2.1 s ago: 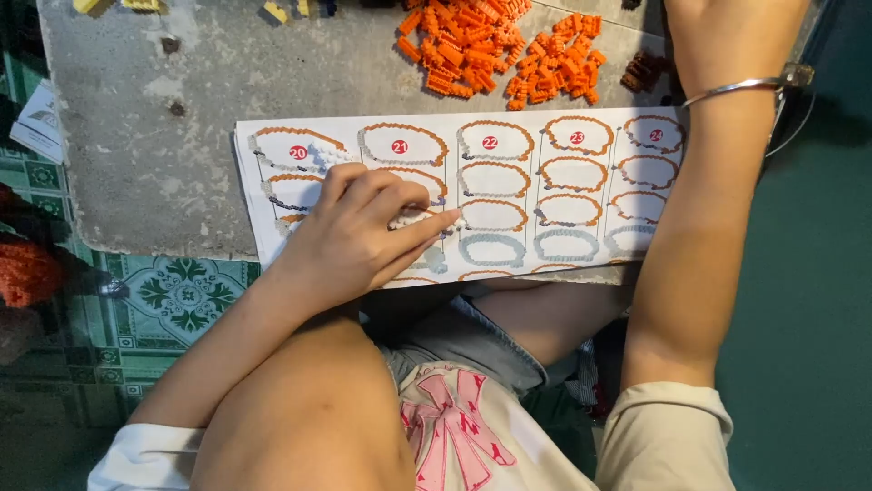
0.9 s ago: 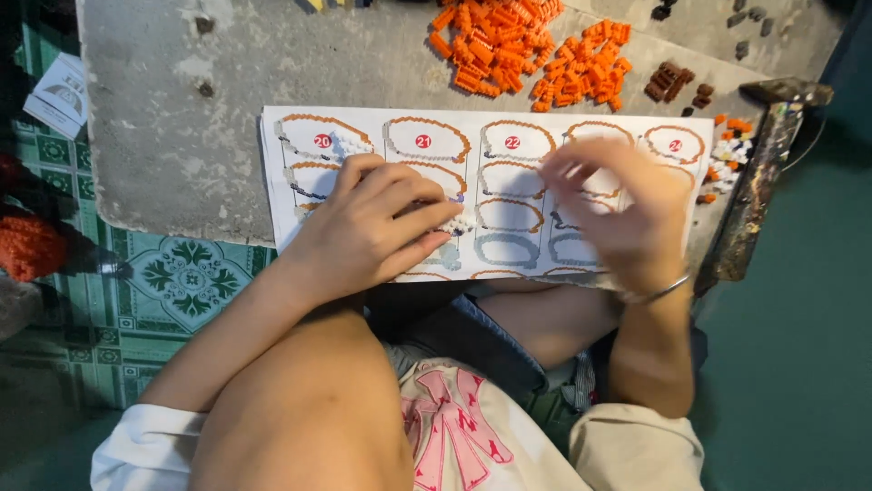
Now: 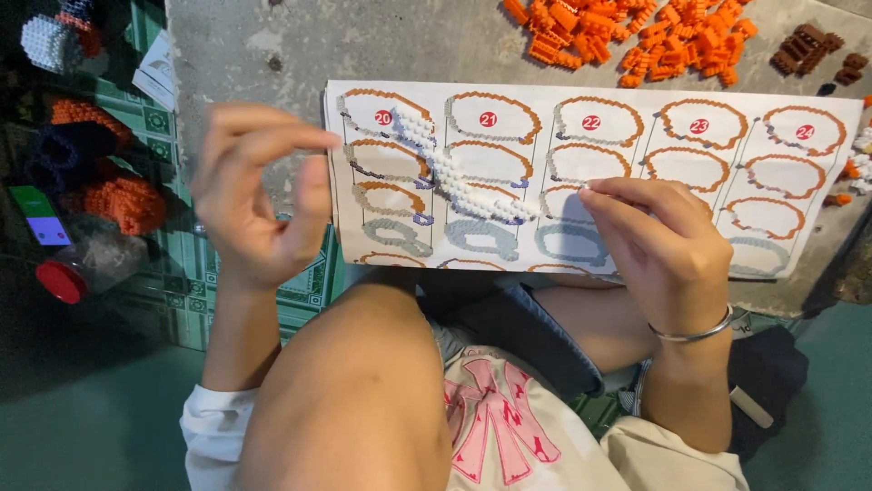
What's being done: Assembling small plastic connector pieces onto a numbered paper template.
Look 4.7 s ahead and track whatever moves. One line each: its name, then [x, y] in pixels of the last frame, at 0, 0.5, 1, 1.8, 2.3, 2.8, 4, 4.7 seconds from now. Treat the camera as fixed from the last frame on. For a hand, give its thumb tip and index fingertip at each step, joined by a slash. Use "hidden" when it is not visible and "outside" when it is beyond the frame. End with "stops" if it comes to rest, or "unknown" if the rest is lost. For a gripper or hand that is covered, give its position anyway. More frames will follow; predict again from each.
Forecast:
left hand: [325, 158]/[328, 145] [367, 240]/[356, 228] [357, 218]/[336, 227] [370, 208]/[336, 223] [376, 209]/[340, 224] [377, 207]/[341, 226] stops
right hand: [595, 201]/[590, 198] [579, 216]/[591, 212] [543, 224]/[547, 226] [554, 221]/[557, 221] [556, 213]/[566, 224] [552, 214]/[562, 221] [558, 221]/[562, 221] [558, 215]/[564, 214]

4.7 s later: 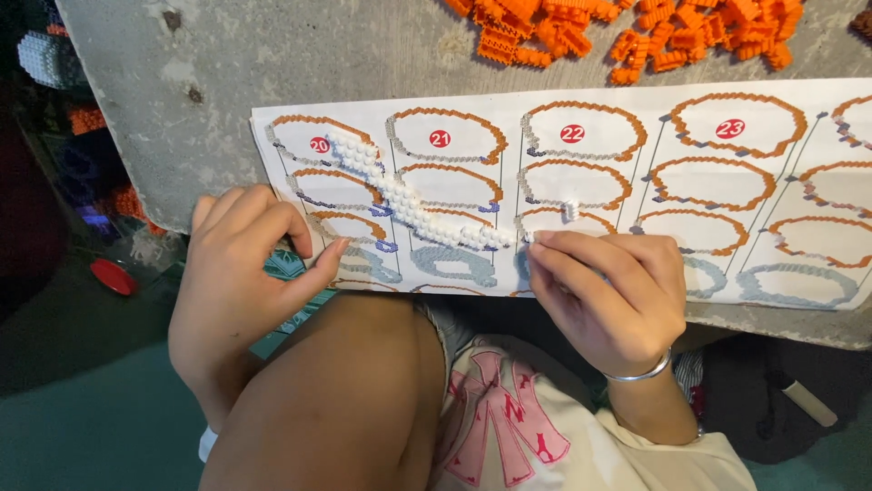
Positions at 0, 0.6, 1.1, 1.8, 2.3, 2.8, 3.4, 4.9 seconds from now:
small white ridged connector piece: [571, 210] [571, 210] [571, 210] [571, 210] [569, 213] [576, 240] [553, 247] [552, 241]
right hand: [535, 249]/[540, 249] [536, 243]/[544, 254] [559, 245]/[564, 251] [586, 217]/[598, 201] [569, 222]/[592, 202] [565, 243]/[588, 250] [557, 258]/[565, 264] [548, 248]/[556, 267]

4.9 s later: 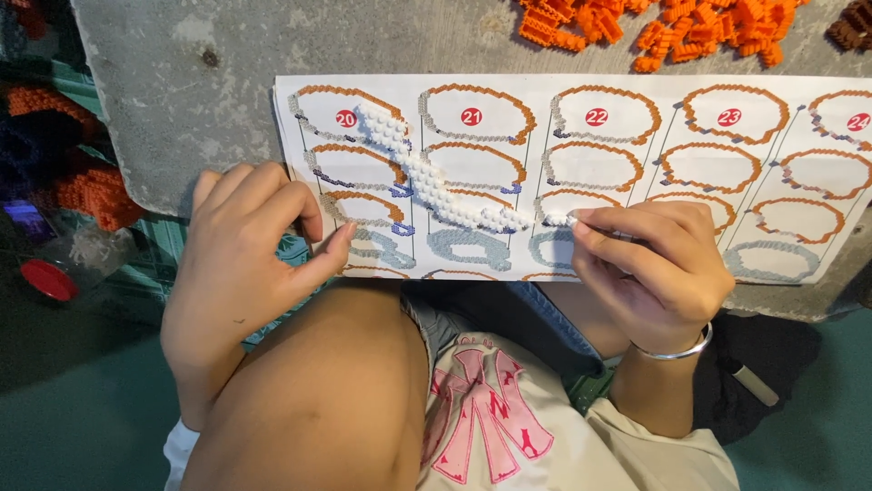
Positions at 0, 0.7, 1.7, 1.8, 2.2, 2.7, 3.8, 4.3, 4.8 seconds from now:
small white ridged connector piece: [572, 221] [572, 222] [564, 219] [563, 226] [550, 228] [546, 208] [500, 280] [511, 264] [520, 266]
left hand: [348, 226]/[306, 241] [349, 224]/[306, 242] [348, 226]/[305, 243] [347, 226]/[304, 243] [347, 225]/[304, 242] [348, 225]/[305, 240] [325, 225]/[304, 241] [328, 222]/[301, 240] [339, 218]/[303, 239]
right hand: [571, 226]/[581, 243] [574, 225]/[578, 244] [576, 237]/[576, 235] [577, 231]/[578, 225] [563, 227]/[564, 224] [562, 203]/[563, 209] [514, 276]/[518, 273] [528, 268]/[528, 260] [536, 268]/[535, 256]

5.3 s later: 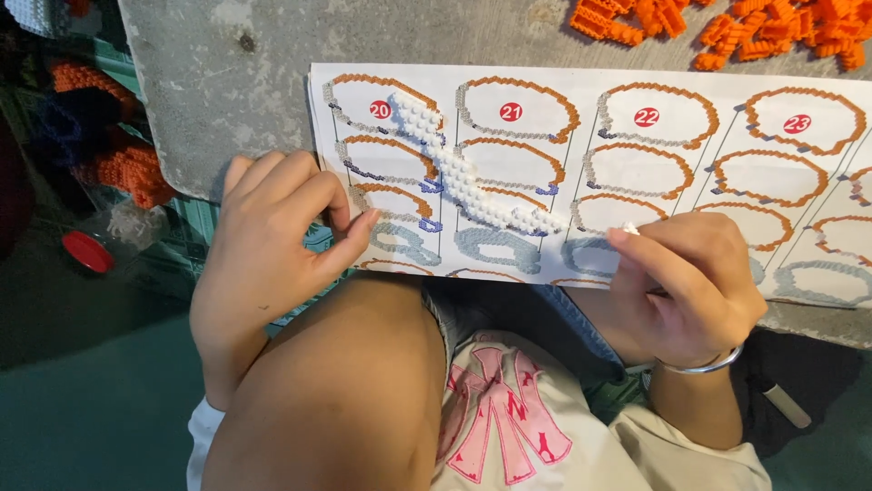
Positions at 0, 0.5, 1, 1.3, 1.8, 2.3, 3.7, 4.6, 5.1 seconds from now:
long white assembled block strip: [458, 179] [458, 179] [458, 179] [458, 179] [458, 179] [458, 179] [458, 179] [458, 162] [456, 160]
small white ridged connector piece: [629, 229] [593, 218] [588, 218] [584, 217] [573, 224] [573, 224] [574, 228] [570, 223] [567, 224]
left hand: [371, 210]/[332, 231] [380, 213]/[333, 234] [381, 213]/[331, 232] [382, 214]/[331, 233] [383, 215]/[332, 234] [382, 214]/[332, 232] [385, 214]/[335, 233] [543, 223]/[546, 217] [540, 222]/[543, 220]
right hand: [634, 238]/[620, 237] [605, 233]/[611, 215] [611, 216]/[610, 215] [600, 220]/[602, 226] [585, 231]/[589, 238] [584, 233]/[586, 238] [582, 230]/[595, 236] [583, 236]/[585, 233] [580, 235]/[583, 237]

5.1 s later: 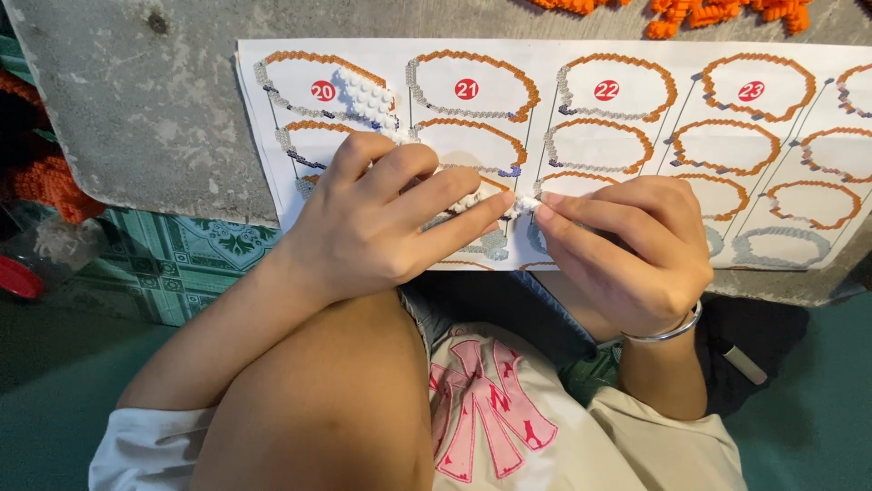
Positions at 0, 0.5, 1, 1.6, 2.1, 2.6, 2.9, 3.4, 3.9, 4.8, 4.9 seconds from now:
long white assembled block strip: [407, 143] [414, 152] [419, 155] [420, 155] [479, 128] [471, 133] stops
small white ridged connector piece: [529, 205] [536, 201] [537, 206] [532, 207] [527, 228] [504, 226] [521, 226] [501, 223] [495, 223] stops
left hand: [500, 204]/[503, 202] [496, 212]/[528, 200] [521, 216]/[502, 209] [517, 217]/[506, 206] [493, 216]/[516, 197] [475, 217]/[483, 206] [472, 211]/[469, 210] [470, 207]/[455, 207] [470, 201]/[449, 208] stops
right hand: [542, 216]/[545, 217] [539, 211]/[542, 220] [540, 210]/[558, 206] [544, 206]/[546, 203] [530, 235]/[538, 211] [511, 235]/[519, 236] [517, 236]/[529, 229] [500, 242]/[512, 235] [498, 240]/[507, 234] [498, 240]/[502, 230] [498, 239]/[501, 229]

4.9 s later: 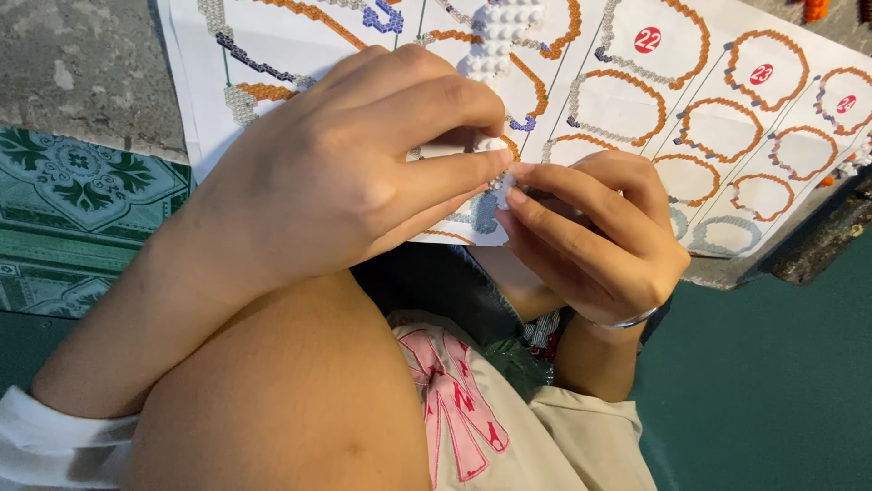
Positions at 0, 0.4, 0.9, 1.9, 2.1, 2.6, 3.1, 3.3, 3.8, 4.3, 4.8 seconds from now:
long white assembled block strip: [485, 68] [484, 68] [485, 67] [486, 63] [487, 67] [478, 66] [477, 68] [481, 65] [475, 56] stops
small white ridged connector piece: [505, 190] [506, 189] [504, 187] [504, 177] [507, 179] [491, 194] [486, 200] [488, 198] [482, 193] stops
tiny white connector piece: hidden hidden hidden hidden hidden hidden [865, 165] [729, 197] [537, 152] [497, 163] [492, 167]
left hand: [501, 145]/[473, 155] [503, 149]/[469, 153] [502, 148]/[472, 159] [497, 144]/[457, 154] [501, 157]/[466, 163] [489, 158]/[457, 161] [482, 164]/[463, 170] [474, 165]/[463, 168] [461, 160]/[453, 162] [466, 162]/[451, 162] [471, 143]/[442, 159]
right hand: [508, 208]/[517, 196] [505, 205]/[515, 198] [504, 195]/[515, 201] [480, 251]/[503, 186] [487, 267]/[506, 195] [857, 183]/[866, 170] outside [735, 195]/[768, 194] [546, 157]/[543, 158] [503, 178]/[512, 174] [503, 178]/[505, 174]

